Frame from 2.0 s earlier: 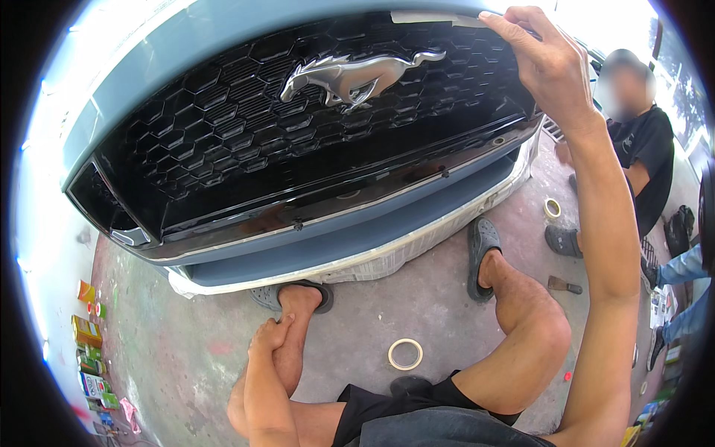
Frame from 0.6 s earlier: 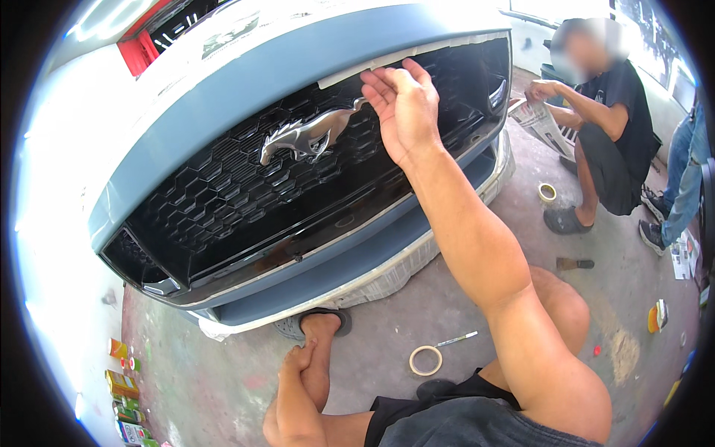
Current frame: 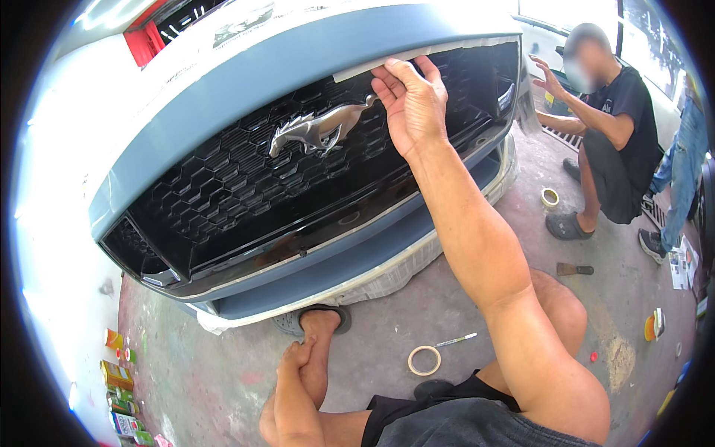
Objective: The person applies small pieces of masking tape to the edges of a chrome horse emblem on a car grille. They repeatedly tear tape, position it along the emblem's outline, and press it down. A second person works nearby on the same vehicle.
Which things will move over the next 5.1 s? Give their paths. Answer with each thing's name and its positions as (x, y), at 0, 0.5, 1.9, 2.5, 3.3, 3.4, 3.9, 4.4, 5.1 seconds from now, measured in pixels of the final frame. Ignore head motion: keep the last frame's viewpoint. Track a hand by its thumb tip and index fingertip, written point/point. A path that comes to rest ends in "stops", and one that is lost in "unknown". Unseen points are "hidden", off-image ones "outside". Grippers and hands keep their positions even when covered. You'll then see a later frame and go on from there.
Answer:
right hand: (391, 61)/(413, 57) (390, 64)/(405, 59) (395, 74)/(407, 67) (381, 90)/(360, 73) (376, 87)/(354, 70) (369, 87)/(348, 71) (405, 77)/(384, 61) (410, 70)/(391, 57) (395, 68)/(410, 64)

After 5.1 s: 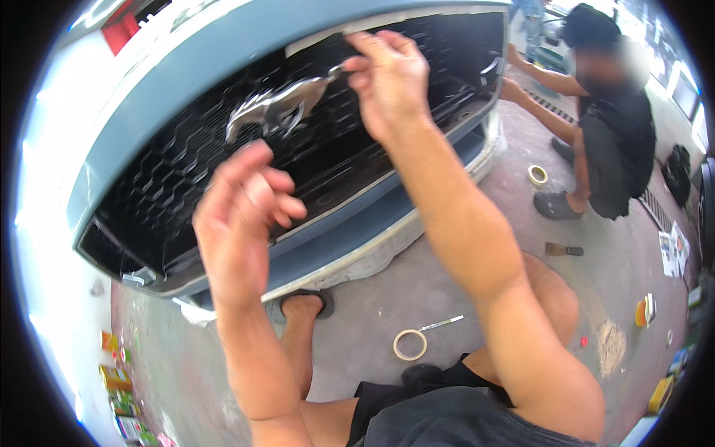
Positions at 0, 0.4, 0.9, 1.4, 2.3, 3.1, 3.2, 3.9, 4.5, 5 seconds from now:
left hand: (270, 190)/(274, 161) (290, 52)/(290, 60) (292, 53)/(295, 65) (294, 48)/(294, 56) (293, 47)/(292, 56) (289, 50)/(294, 58) (288, 50)/(293, 59) (284, 49)/(292, 62) (336, 38)/(338, 42) (339, 34)/(336, 40)
right hand: (359, 37)/(377, 33) (348, 26)/(367, 32) (349, 30)/(373, 31) (338, 32)/(369, 26) (375, 29)/(384, 24) (361, 46)/(341, 32) (370, 43)/(349, 29) (382, 39)/(362, 26) (426, 200)/(409, 193) (437, 207)/(420, 203)

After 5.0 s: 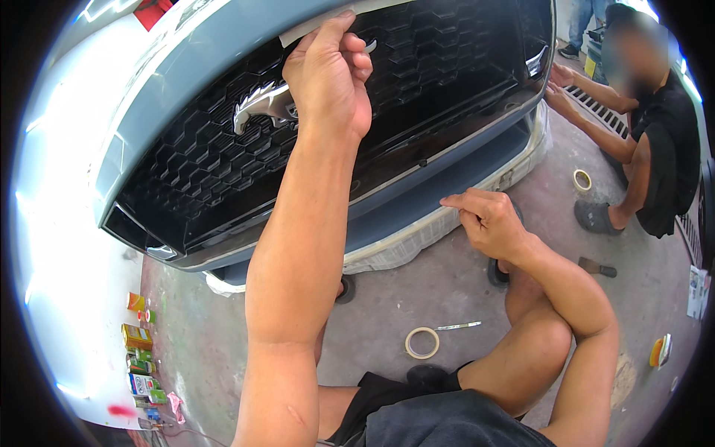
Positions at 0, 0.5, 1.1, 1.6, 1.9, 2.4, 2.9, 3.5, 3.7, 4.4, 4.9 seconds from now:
left hand: (350, 16)/(347, 21) (299, 125)/(296, 115) (267, 298)/(272, 300) (324, 327)/(298, 317) (321, 322)/(303, 317) (328, 309)/(323, 313) stops
right hand: (465, 211)/(447, 203) (447, 214)/(429, 204) (384, 220)/(409, 227) (417, 254)/(444, 257) (420, 251)/(435, 253) (355, 31)/(371, 70) outside/(393, 19) outside/(379, 20) (333, 9)/(353, 29) (340, 10)/(348, 41) (327, 15)/(349, 34)

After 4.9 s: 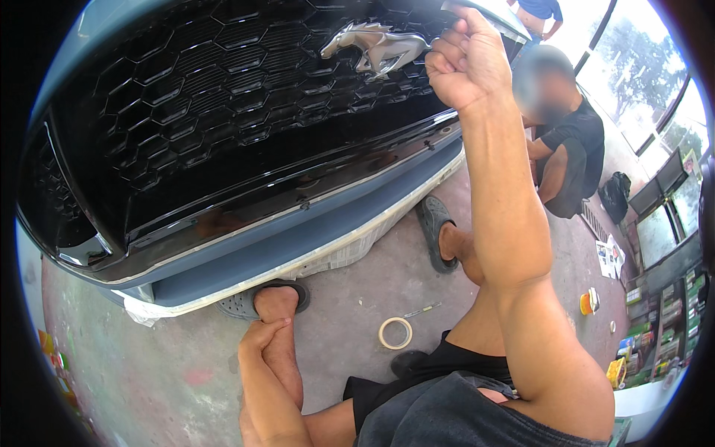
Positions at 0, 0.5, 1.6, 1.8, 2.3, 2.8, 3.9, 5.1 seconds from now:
roll of masking tape: (395, 333) (395, 333) (395, 333) (395, 333) (395, 333) (395, 333) (395, 333) (379, 262)
left hand: (289, 321)/(273, 327) (288, 321)/(270, 327) (383, 145)/(412, 73) (392, 83)/(422, 29) (408, 58)/(424, 12) (415, 55)/(420, 2) (349, 321)/(342, 320) (348, 266)/(354, 273)
right hand: (452, 7)/(472, 31) (443, 3)/(445, 22) (424, 271)/(424, 269) (431, 260)/(426, 260) (435, 255)/(423, 253) (437, 251)/(424, 249) (422, 210)/(445, 216) (404, 279)/(388, 270)

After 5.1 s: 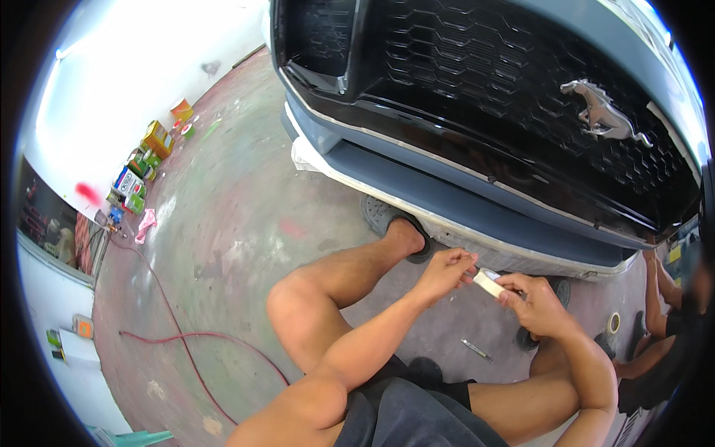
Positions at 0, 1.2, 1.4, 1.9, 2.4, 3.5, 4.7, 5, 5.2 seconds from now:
roll of masking tape: (493, 285) (500, 267) (498, 266) (504, 272) (504, 270) (467, 264) (489, 268) (494, 269) (491, 277)
short strip of masking tape: hidden hidden hidden hidden (486, 262) (455, 259) (464, 259) (469, 263) (474, 266)
left hand: (477, 255)/(474, 266) (482, 262)/(483, 261) (482, 261)/(482, 263) (482, 262)/(481, 267) (473, 254)/(472, 254) (460, 260)/(444, 248) (481, 266)/(457, 251) (482, 269)/(465, 259) (486, 270)/(469, 260)
right hand: (502, 297)/(498, 282) (503, 279)/(500, 267) (504, 280)/(499, 269) (506, 286)/(501, 244) (500, 279)/(501, 233) (488, 284)/(487, 229) (494, 275)/(485, 252) (494, 272)/(487, 266) (497, 273)/(494, 270)

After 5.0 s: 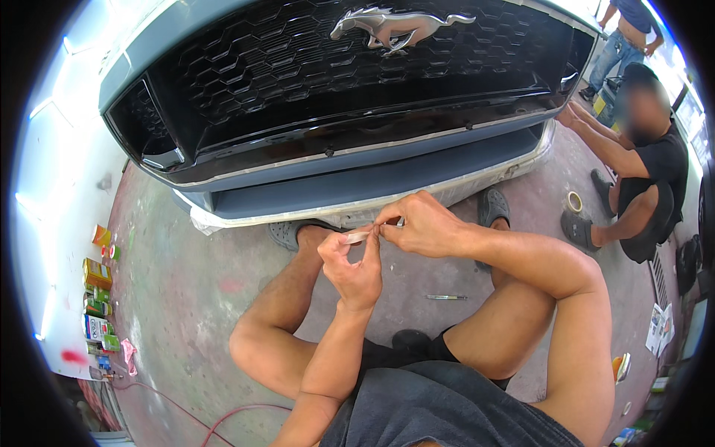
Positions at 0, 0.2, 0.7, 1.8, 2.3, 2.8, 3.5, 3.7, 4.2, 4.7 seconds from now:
roll of masking tape: (393, 225) (392, 233) (370, 258) (395, 302) stops
short strip of masking tape: (357, 235) (363, 235) (302, 230) (329, 169) (332, 173) (328, 174) (347, 134) (346, 115) (379, 63) outside
left hand: (374, 232)/(347, 235) (379, 232)/(350, 234) (326, 224)/(296, 228) (318, 185)/(303, 170) (318, 194)/(308, 172) (319, 192)/(307, 171) (329, 149)/(330, 130) (326, 130)/(331, 111) (347, 63)/(354, 63) outside
right hand: (386, 229)/(380, 226) (388, 228)/(388, 227) (377, 256)/(380, 255) (381, 319)/(374, 307) (371, 320)/(374, 304) (365, 304)/(363, 289) (394, 142)/(388, 134) (398, 125)/(389, 116) (433, 69)/(427, 60) outside

